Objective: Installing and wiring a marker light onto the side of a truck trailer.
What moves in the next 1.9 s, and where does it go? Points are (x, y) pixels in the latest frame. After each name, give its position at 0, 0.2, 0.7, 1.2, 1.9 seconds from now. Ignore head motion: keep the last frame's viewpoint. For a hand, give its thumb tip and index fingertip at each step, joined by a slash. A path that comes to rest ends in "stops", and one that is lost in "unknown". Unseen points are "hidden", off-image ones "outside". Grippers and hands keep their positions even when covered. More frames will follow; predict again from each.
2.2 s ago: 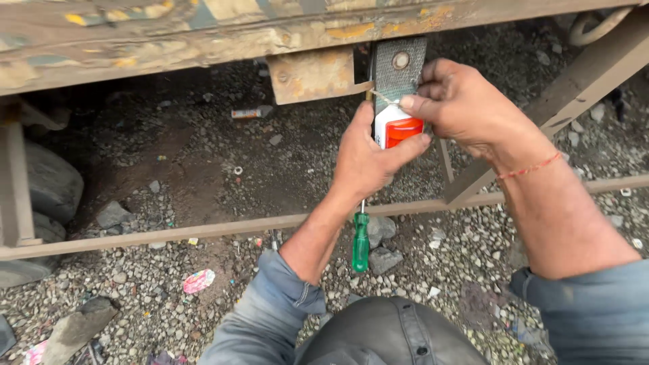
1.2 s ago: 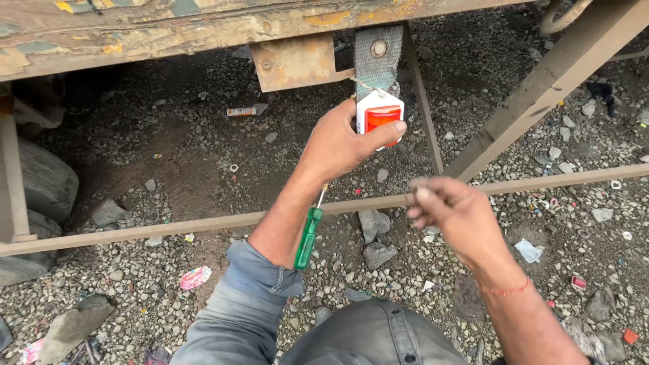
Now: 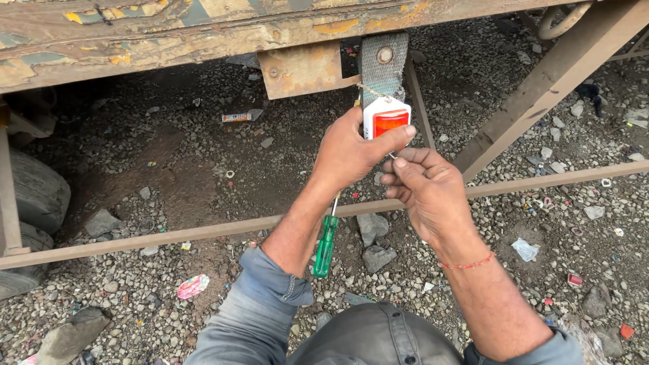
long green-handled screwdriver: (336, 203) (335, 204) (334, 205) (341, 202) (350, 201)
right hand: (400, 161)/(398, 157) (398, 159)/(394, 156) (392, 157)/(394, 154) (390, 158)/(383, 145) (387, 158)/(378, 146)

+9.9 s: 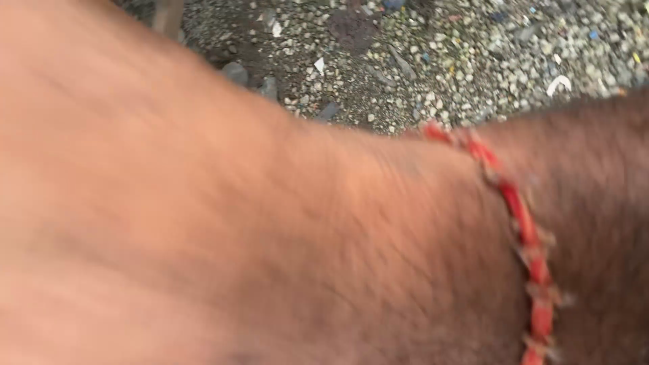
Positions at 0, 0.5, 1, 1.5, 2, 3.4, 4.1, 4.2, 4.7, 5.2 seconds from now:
long green-handled screwdriver: hidden hidden outside (91, 49) (103, 49) (88, 14) (119, 13) (117, 11) outside (107, 24)
left hand: (39, 175)/(43, 168) (278, 54)/(249, 58) unknown

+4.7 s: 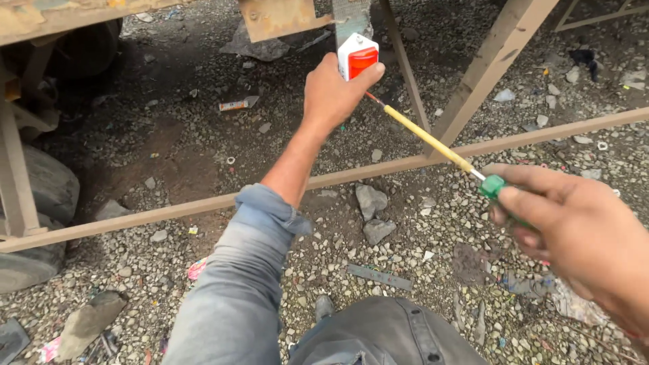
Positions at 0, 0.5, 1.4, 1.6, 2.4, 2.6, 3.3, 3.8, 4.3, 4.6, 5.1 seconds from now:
long green-handled screwdriver: (446, 152) (438, 160) (436, 165) (444, 156) (450, 159) (457, 154) (450, 154) (451, 146) (448, 159) (443, 159) (440, 161)
right hand: (505, 210)/(496, 179) (504, 233)/(489, 188) (480, 215)/(472, 192) (508, 228)/(497, 185) (514, 217)/(495, 174) (514, 202)/(498, 176) (502, 223)/(507, 184) (502, 193)/(496, 204) (500, 210)/(508, 195) (514, 227)/(514, 181) (497, 218)/(498, 174)

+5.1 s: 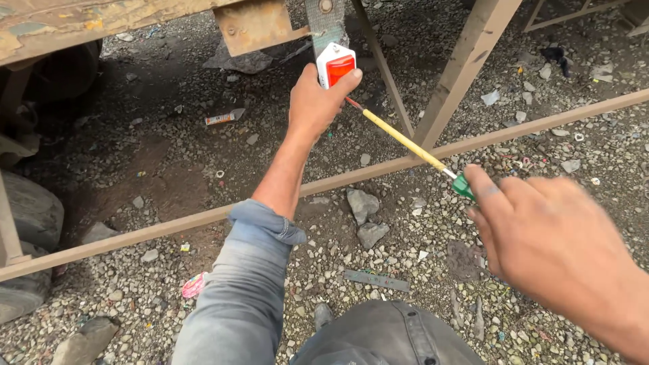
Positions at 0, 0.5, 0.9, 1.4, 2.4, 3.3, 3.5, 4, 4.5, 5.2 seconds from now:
long green-handled screwdriver: (424, 155) (427, 151) (434, 157) (437, 155) (418, 154) (448, 155) (507, 156) (454, 114) (436, 113) (442, 114)
left hand: (358, 72)/(337, 76) (360, 74)/(340, 78) (361, 75)/(339, 75) (358, 78)/(340, 76) (358, 78)/(338, 78) (358, 74)/(339, 77) (360, 78)/(327, 81) (354, 68)/(326, 67) stops
right hand: (483, 207)/(480, 164) (489, 210)/(487, 170) (487, 201)/(478, 185) (487, 190)/(475, 173) (479, 229)/(455, 173) (505, 204)/(497, 175) (559, 228)/(557, 185) (510, 177)/(509, 134) (492, 161)/(488, 122) (505, 160)/(498, 123)

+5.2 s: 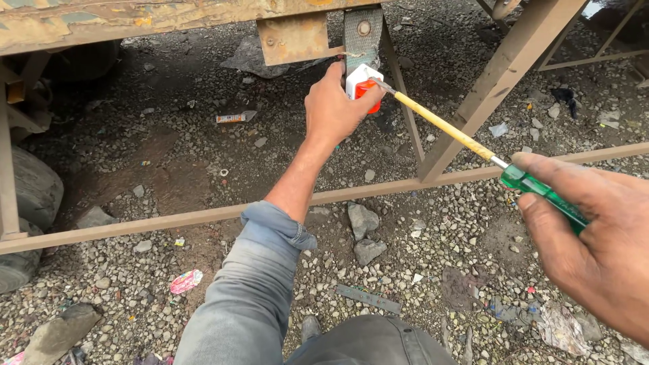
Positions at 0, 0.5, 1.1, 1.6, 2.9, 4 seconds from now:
long green-handled screwdriver: (471, 144) (465, 146) (461, 155) (453, 158) (471, 98) (455, 144)
left hand: (382, 88)/(354, 80) (381, 91)/(361, 66) (379, 93)/(365, 71) (380, 92)/(366, 71) (384, 92)/(365, 67) (385, 82)/(352, 84)
right hand: (530, 195)/(524, 158) (510, 193)/(510, 158) (507, 208)/(511, 175) (496, 220)/(503, 185) (527, 142)/(509, 117) (523, 228)/(490, 168)

